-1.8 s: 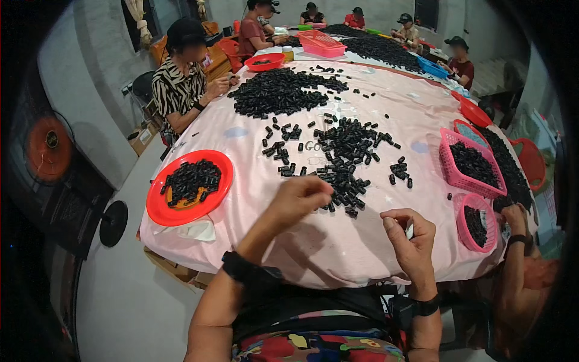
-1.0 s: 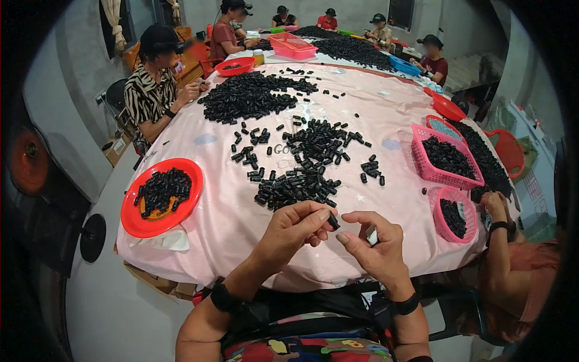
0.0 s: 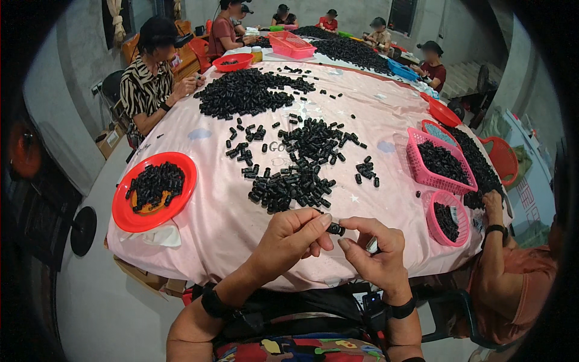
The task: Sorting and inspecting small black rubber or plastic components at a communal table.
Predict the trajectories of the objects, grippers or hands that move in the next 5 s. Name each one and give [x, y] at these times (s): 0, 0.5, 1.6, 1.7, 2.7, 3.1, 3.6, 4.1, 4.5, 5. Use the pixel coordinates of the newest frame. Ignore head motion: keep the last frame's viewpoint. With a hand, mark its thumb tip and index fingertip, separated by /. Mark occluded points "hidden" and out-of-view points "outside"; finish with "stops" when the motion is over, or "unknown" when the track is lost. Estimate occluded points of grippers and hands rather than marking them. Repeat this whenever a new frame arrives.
small white-handled trimming blade: [372, 244] [373, 243] [376, 246] [376, 246] [359, 239] stops
left hand: [325, 218]/[330, 236] [336, 236]/[338, 230] [332, 228]/[342, 221] [333, 228]/[342, 221] [335, 235]/[352, 226] stops
right hand: [346, 240]/[347, 223] [347, 238]/[348, 224] [348, 241]/[350, 231] [348, 242]/[350, 232] [329, 256]/[353, 236] [328, 256]/[355, 235] [327, 255]/[357, 237] stops

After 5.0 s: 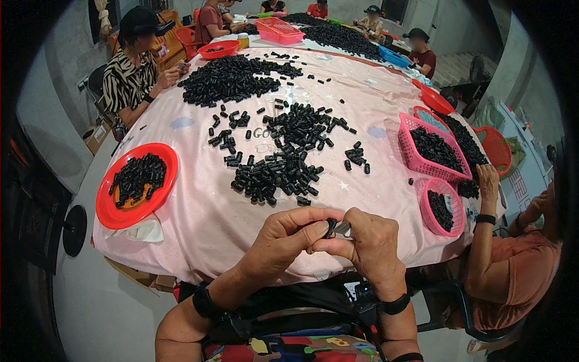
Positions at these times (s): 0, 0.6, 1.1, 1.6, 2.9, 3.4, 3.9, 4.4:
small white-handled trimming blade: [345, 230] [354, 239] [367, 237] [373, 232] [349, 230] [348, 230] stops
right hand: [315, 248]/[350, 231] [321, 244]/[347, 229] [339, 236]/[341, 217] [336, 233]/[339, 215] [317, 249]/[351, 232] stops

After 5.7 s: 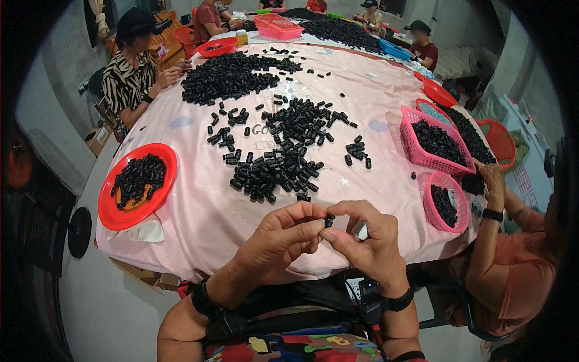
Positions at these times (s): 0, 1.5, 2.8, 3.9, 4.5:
small white-handled trimming blade: [360, 231] [375, 238] [357, 257] [372, 234] [366, 243]
right hand: [325, 231]/[336, 216] [342, 236]/[348, 224] [333, 245]/[329, 223] [334, 234]/[343, 220] [329, 239]/[340, 222]

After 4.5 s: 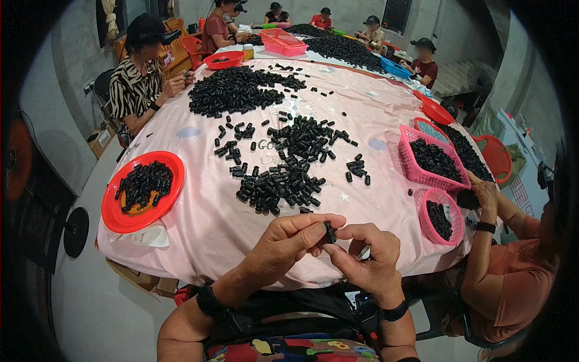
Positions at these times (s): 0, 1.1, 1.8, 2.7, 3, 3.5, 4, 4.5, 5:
small white-handled trimming blade: [365, 252] [356, 271] [350, 238] [349, 240] [349, 241] [364, 247] [366, 237] [369, 228] [363, 230]
left hand: [319, 226]/[338, 223] [322, 229]/[341, 225] [326, 235]/[342, 227] [327, 238]/[342, 230] [327, 237]/[341, 230] [323, 234]/[336, 224] [326, 230]/[335, 225] [156, 163]/[161, 163] [269, 199]/[273, 191]
right hand: [331, 249]/[342, 232] [329, 255]/[336, 243] [318, 258]/[348, 238] [317, 258]/[350, 243] [317, 258]/[351, 243] [329, 247]/[341, 227] [336, 233]/[337, 225] [350, 219]/[347, 216] [341, 221]/[341, 219]

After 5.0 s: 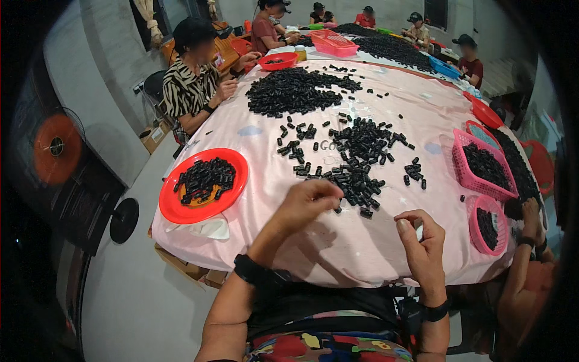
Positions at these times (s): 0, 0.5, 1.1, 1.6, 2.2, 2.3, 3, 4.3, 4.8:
small black cylindrical part: [337, 209] [345, 201] [383, 228] [389, 227] stops
small white-handled trimming blade: [420, 233] [414, 234] [420, 247] [416, 249] [420, 253] [421, 253] [421, 251] [417, 255] [407, 264]
left hand: [333, 198]/[336, 190] [344, 195]/[346, 191] [375, 217]/[389, 215] [378, 224]/[390, 217] [381, 232]/[388, 222] [382, 232]/[389, 223] [381, 227]/[387, 227] [381, 229]/[392, 219] [381, 231]/[396, 222]
right hand: [401, 222]/[400, 221] [395, 226]/[396, 227] [385, 247]/[397, 229] [393, 240]/[398, 227] [394, 243]/[401, 231] [395, 242]/[402, 231] [394, 241]/[398, 226] [387, 245]/[398, 225] [386, 249]/[396, 233]

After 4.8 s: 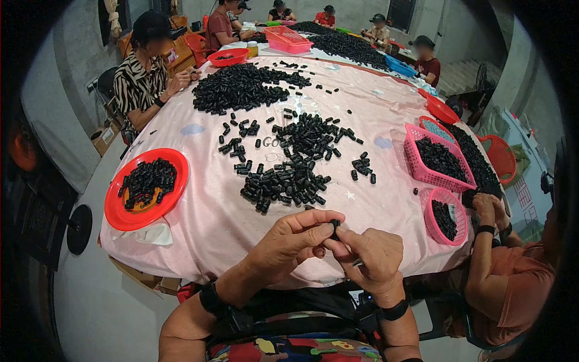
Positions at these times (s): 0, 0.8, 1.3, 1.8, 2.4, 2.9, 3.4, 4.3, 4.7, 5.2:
small black cylindrical part: [335, 229] [336, 236] [336, 238] [336, 239] [337, 238] [334, 234] [333, 231] [339, 239] [339, 240] [333, 230]
small white-handled trimming blade: [357, 262] [354, 238] [352, 239] [353, 238] [351, 240] [364, 233] [364, 235] [355, 242] [353, 246] [363, 247]
left hand: [325, 229]/[341, 219] [328, 233]/[343, 224] [330, 236]/[344, 232] [331, 236]/[346, 231] [330, 236]/[345, 231] [327, 229]/[343, 223] [326, 228]/[340, 219] [333, 237]/[345, 231] [333, 239]/[345, 233] [325, 229]/[336, 218]
right hand: [333, 248]/[342, 231] [322, 257]/[351, 238] [320, 257]/[354, 240] [321, 256]/[358, 242] [322, 256]/[356, 243] [354, 237]/[357, 234] [348, 237]/[358, 237] [324, 257]/[350, 244] [321, 259]/[340, 245] [329, 248]/[348, 234]

